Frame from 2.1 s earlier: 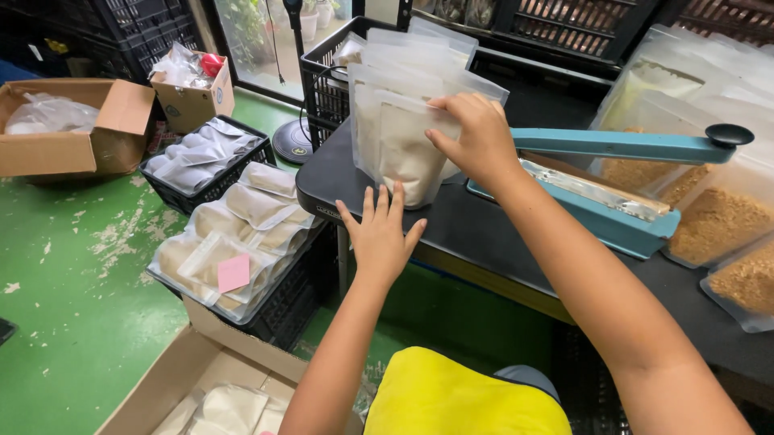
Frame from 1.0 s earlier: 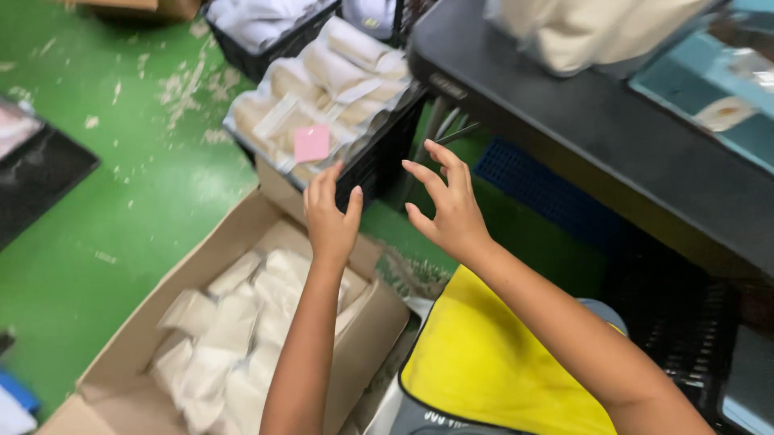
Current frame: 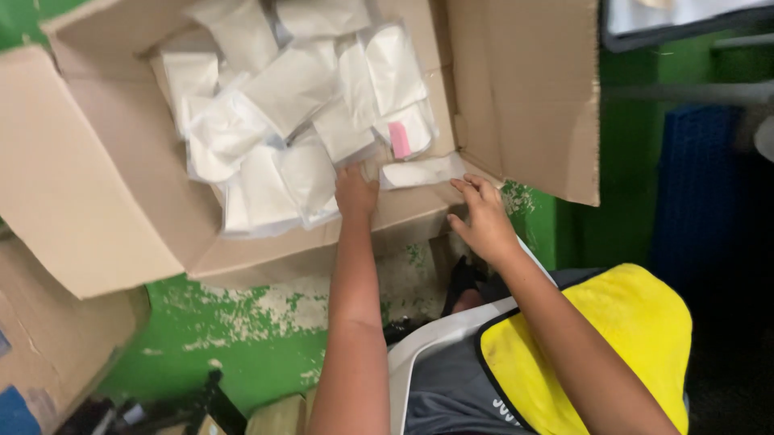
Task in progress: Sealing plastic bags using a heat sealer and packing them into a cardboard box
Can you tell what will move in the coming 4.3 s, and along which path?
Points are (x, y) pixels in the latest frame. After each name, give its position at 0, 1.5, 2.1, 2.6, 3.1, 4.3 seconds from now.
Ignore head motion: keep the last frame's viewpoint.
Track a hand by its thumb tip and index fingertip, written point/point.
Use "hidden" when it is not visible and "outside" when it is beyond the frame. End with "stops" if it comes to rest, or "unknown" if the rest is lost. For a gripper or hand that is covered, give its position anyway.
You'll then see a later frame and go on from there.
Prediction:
clear pouch of white powder: (314, 179) (392, 156) (572, 230) (675, 391) (679, 432) outside
yellow cloth with dark trim: (593, 350) (593, 350) (593, 350) (593, 350) (593, 350) (583, 378)
left hand: (374, 181)/(357, 165) (391, 160)/(374, 161) (591, 246)/(574, 209) (729, 421)/(716, 380) outside outside
right hand: (452, 219)/(453, 182) (436, 206)/(431, 162) (590, 284)/(628, 216) (713, 425)/(728, 402) outside outside

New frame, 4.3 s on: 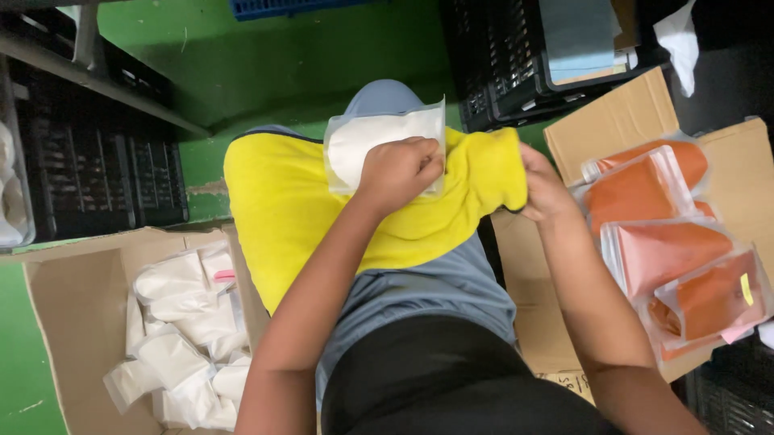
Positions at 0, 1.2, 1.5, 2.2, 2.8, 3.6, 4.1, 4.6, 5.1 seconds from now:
clear pouch of white powder: (381, 145) (386, 165) (389, 167) (398, 185) (399, 181) (382, 178) (391, 170) (327, 124) (390, 174)
yellow cloth with dark trim: (357, 211) (335, 217) (331, 218) (334, 208) (334, 212) (332, 213) (354, 226) (371, 207) (339, 223)
left hand: (441, 161)/(424, 169) (452, 197)/(444, 198) (460, 217)/(450, 208) (444, 137)/(439, 146) (434, 133)/(432, 143) (438, 137)/(432, 147) (411, 134)/(407, 134) (318, 136)/(319, 141) (448, 217)/(434, 224)
right hand: (495, 169)/(483, 155) (460, 148)/(456, 161) (462, 148)/(457, 137) (450, 151)/(448, 145) (446, 164)/(444, 149) (439, 150)/(449, 138) (443, 190)/(453, 173) (499, 156)/(485, 158) (458, 184)/(452, 173)

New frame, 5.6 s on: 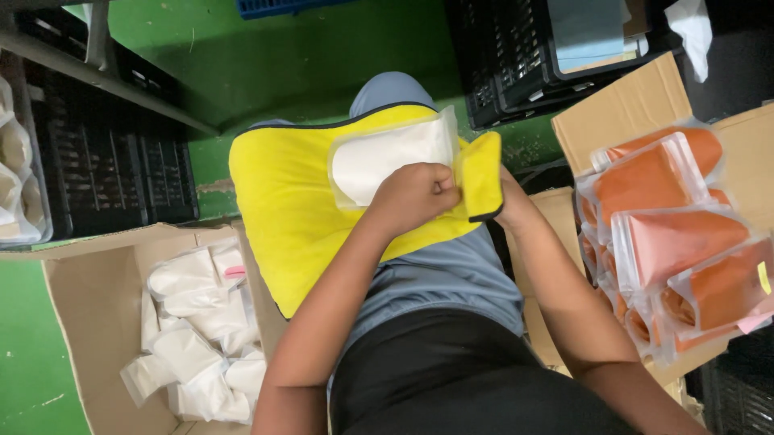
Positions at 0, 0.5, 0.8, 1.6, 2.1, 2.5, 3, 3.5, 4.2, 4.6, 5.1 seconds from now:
left hand: (454, 197)/(444, 204) (454, 208)/(440, 214) (458, 206)/(444, 211) (463, 207)/(447, 211) (463, 206)/(449, 210) (464, 204)/(441, 200) (453, 202)/(444, 192) (456, 206)/(439, 193) (454, 204)/(441, 178) stops
right hand: (459, 167)/(454, 157) (455, 167)/(453, 155) (448, 169)/(448, 156) (453, 176)/(455, 160) (449, 178)/(454, 161) (454, 177)/(457, 165) (450, 180)/(456, 166) (452, 181)/(454, 170) (452, 180)/(457, 171) (445, 177)/(453, 169) (450, 184)/(455, 168)

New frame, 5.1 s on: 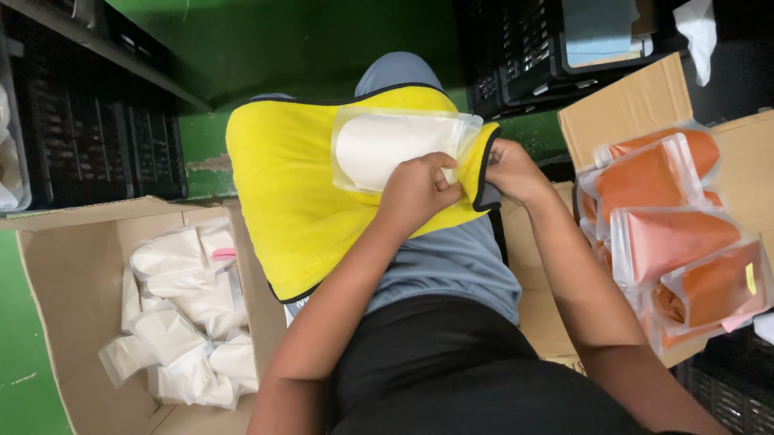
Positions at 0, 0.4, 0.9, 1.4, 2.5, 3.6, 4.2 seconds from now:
clear pouch of white powder: (402, 147) (401, 147) (400, 146) (401, 149) (401, 148) (406, 166) (404, 165)
left hand: (461, 187)/(452, 167) (457, 188)/(453, 171) (462, 191)/(445, 184) (460, 190)/(446, 192) (463, 188)/(454, 193) (461, 129)/(459, 104) (457, 118)/(454, 128)
right hand: (456, 172)/(461, 156) (456, 168)/(459, 156) (457, 169)/(462, 153) (451, 172)/(457, 156) (450, 169)/(458, 153) (467, 146)/(472, 137) (460, 143)/(464, 129)

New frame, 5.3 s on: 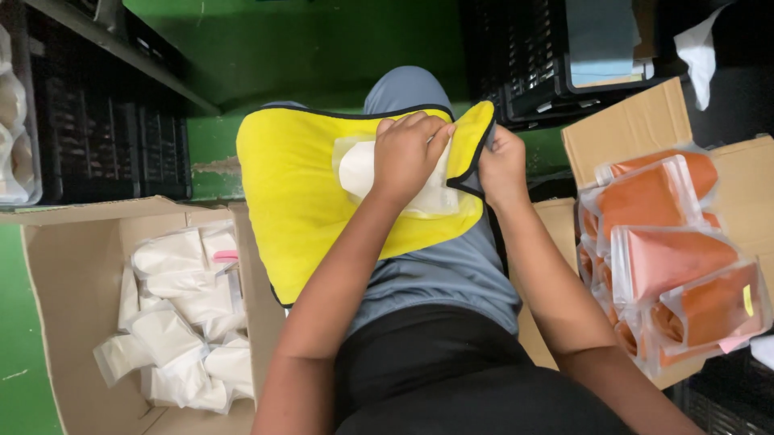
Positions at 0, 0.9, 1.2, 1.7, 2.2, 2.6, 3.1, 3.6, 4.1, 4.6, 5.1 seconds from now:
clear pouch of white powder: (397, 175) (421, 160) (406, 182) outside outside outside outside outside outside outside outside
yellow cloth with dark trim: (339, 205) outside stops
left hand: (453, 129)/(446, 133) (408, 128)/(412, 137) (383, 149)/(387, 139) (453, 111)/outside outside outside outside outside outside outside outside
right hand: (461, 134)/(464, 132) (480, 164)/(472, 120) (456, 133)/(459, 135) outside unknown

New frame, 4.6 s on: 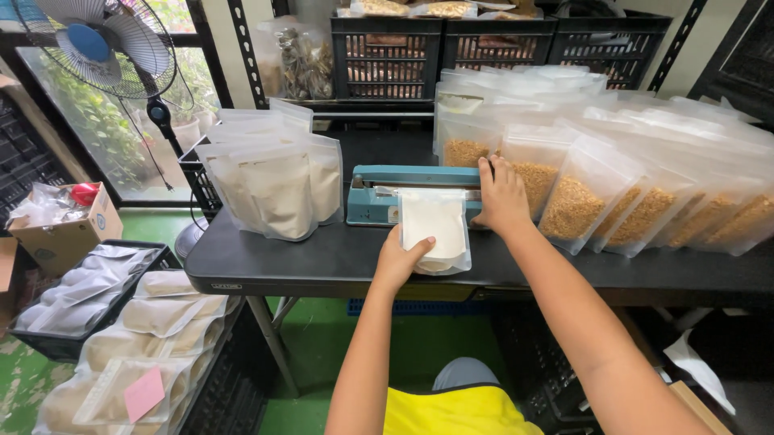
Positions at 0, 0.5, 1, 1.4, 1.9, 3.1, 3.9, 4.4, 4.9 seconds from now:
clear pouch of white powder: (434, 230) (434, 229) (434, 227) (433, 230) (431, 221) (237, 204) (215, 220) hidden hidden
blue heat sealer: (417, 190) (416, 189) (416, 189) (416, 191) (417, 193) (403, 206) (403, 206) hidden hidden
left hand: (441, 235)/(407, 224) (447, 238)/(412, 225) (446, 237)/(412, 224) (441, 237)/(408, 224) (440, 249)/(402, 223) (252, 245)/(204, 216) (150, 410)/(115, 408) outside outside
right hand: (477, 224)/(482, 158) (477, 221)/(483, 161) (477, 219)/(484, 162) (476, 220)/(484, 164) (480, 190)/(477, 123) (271, 243)/(283, 189) (186, 406)/(175, 347) outside outside

